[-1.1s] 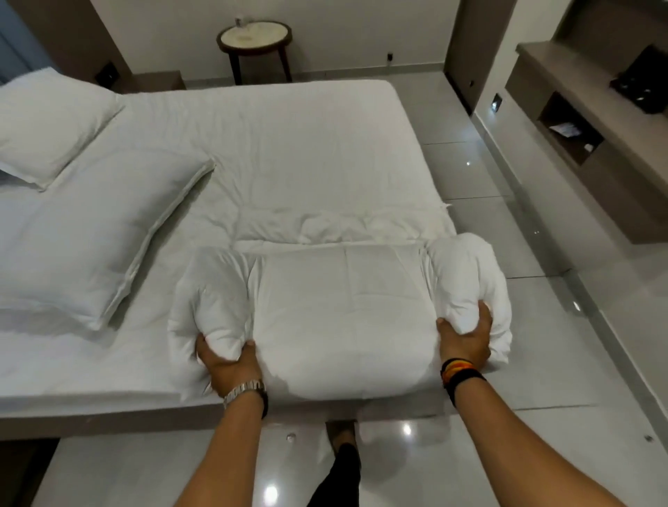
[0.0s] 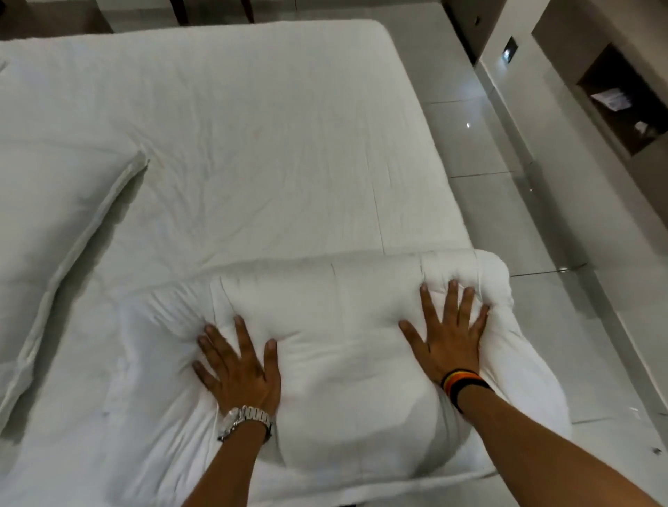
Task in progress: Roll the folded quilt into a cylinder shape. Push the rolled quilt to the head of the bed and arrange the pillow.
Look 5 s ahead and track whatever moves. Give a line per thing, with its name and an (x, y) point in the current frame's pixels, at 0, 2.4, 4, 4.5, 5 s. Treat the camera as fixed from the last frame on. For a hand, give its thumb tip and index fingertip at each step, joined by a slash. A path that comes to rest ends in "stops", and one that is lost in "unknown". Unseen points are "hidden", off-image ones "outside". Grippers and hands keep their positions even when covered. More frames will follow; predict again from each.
white rolled quilt: (342, 371) (312, 358) outside outside outside
left hand: (267, 345)/(232, 322) (316, 468)/(313, 496) outside outside outside

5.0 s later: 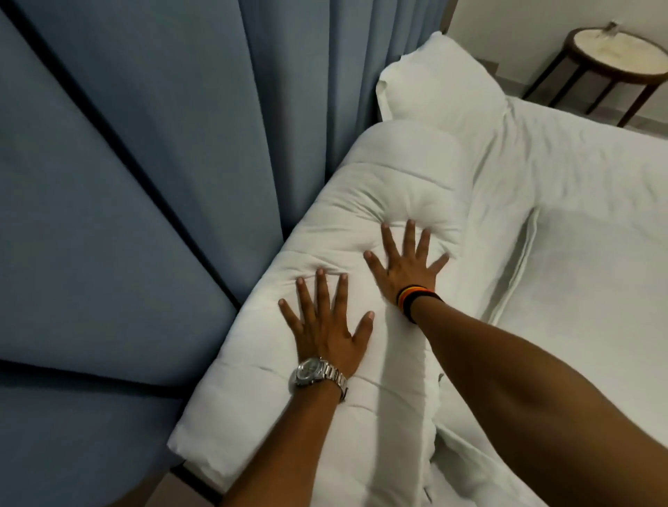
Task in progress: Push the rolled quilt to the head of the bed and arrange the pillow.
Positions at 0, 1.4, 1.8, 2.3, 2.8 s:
white rolled quilt: (350, 298) (231, 359) stops
white pillow: (590, 319) (623, 391) (538, 326) (400, 309) (397, 312)
left hand: (369, 313)/(340, 275) outside outside (315, 326)/(274, 266) (328, 307)/(308, 249)
right hand: (369, 253)/(388, 226) outside outside (459, 346)/(526, 294) (428, 372)/(449, 312)

